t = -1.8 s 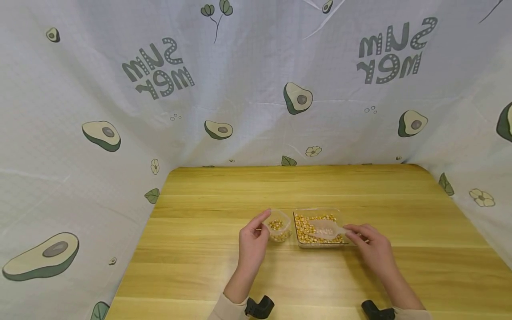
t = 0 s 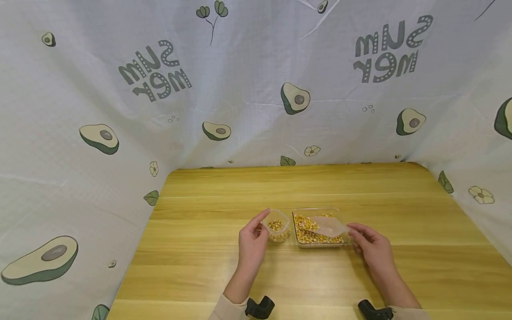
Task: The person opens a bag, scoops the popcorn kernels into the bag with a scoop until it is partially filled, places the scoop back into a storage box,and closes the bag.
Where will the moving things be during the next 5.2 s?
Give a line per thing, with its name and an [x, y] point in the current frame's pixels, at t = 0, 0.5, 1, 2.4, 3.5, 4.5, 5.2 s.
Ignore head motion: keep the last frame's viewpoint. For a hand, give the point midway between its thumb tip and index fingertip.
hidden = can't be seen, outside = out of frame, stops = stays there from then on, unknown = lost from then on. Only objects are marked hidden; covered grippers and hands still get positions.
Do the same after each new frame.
translucent plastic scoop: [327, 226] [328, 223] [325, 219] [303, 217] [299, 219] [299, 220] [307, 219]
right hand: [359, 229] [360, 227] [358, 222] [336, 216] [330, 218] [333, 224] [344, 223]

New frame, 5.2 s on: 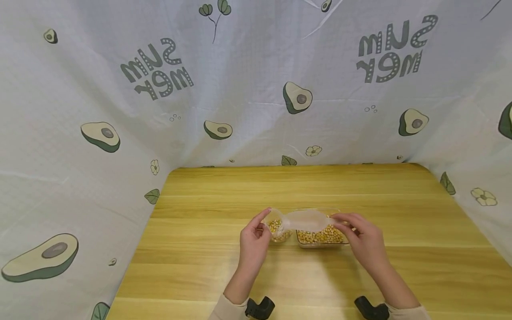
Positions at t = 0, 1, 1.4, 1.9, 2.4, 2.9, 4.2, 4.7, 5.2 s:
translucent plastic scoop: [309, 220] [331, 221] [337, 223] [340, 225] [339, 224] [332, 228] [324, 227] stops
right hand: [345, 224] [368, 226] [374, 228] [377, 230] [374, 230] [363, 234] [353, 232] stops

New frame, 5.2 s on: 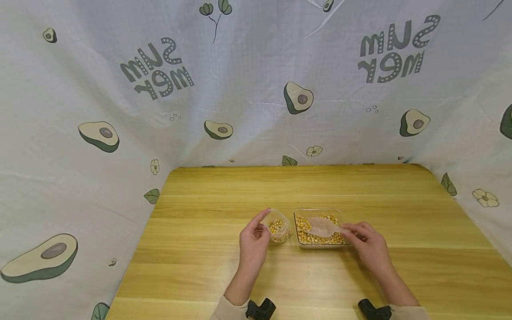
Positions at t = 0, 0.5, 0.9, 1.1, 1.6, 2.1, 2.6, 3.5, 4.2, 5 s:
translucent plastic scoop: [323, 227] [324, 226] [325, 226] [325, 226] [327, 224] [328, 220] [324, 217] [311, 216] [305, 216] [302, 217]
right hand: [353, 230] [357, 232] [356, 232] [357, 232] [360, 228] [361, 224] [358, 221] [344, 218] [337, 216] [333, 216]

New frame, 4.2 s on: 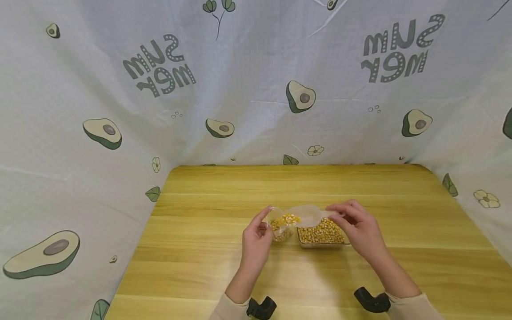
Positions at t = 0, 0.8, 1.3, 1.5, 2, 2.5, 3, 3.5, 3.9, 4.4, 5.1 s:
translucent plastic scoop: [306, 215] [303, 216] [303, 216] [303, 216] [303, 216] [307, 217] [321, 215] [330, 219] [334, 221] stops
right hand: [339, 215] [335, 215] [335, 217] [335, 217] [336, 218] [343, 219] [359, 220] [368, 222] [371, 224] [369, 225] [364, 228]

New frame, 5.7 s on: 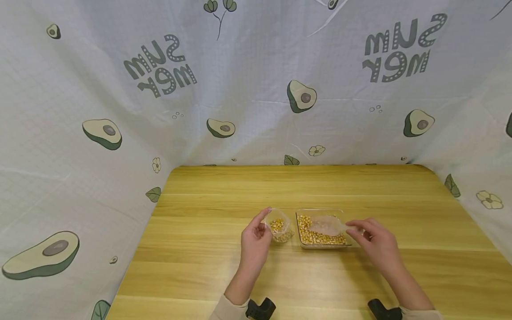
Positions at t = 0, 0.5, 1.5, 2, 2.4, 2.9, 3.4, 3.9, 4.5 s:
translucent plastic scoop: [329, 226] [326, 225] [326, 224] [326, 224] [327, 223] [329, 219] [325, 214] [317, 214] [311, 216]
right hand: [359, 231] [355, 230] [358, 229] [360, 228] [360, 228] [363, 223] [360, 216] [350, 215] [342, 214]

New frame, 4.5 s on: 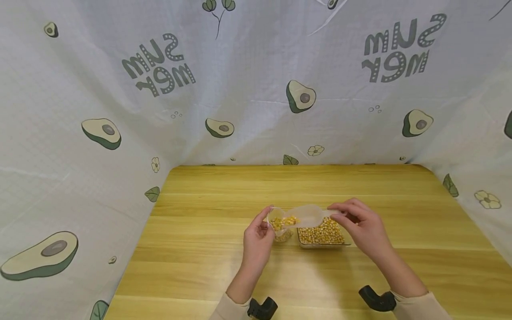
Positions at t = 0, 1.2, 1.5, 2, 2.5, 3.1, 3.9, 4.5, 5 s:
translucent plastic scoop: [310, 216] [305, 218] [305, 219] [308, 219] [320, 220] [338, 227] [335, 230] [325, 232] [324, 232]
right hand: [341, 214] [339, 219] [339, 220] [343, 222] [357, 223] [373, 227] [366, 231] [354, 236] [353, 236]

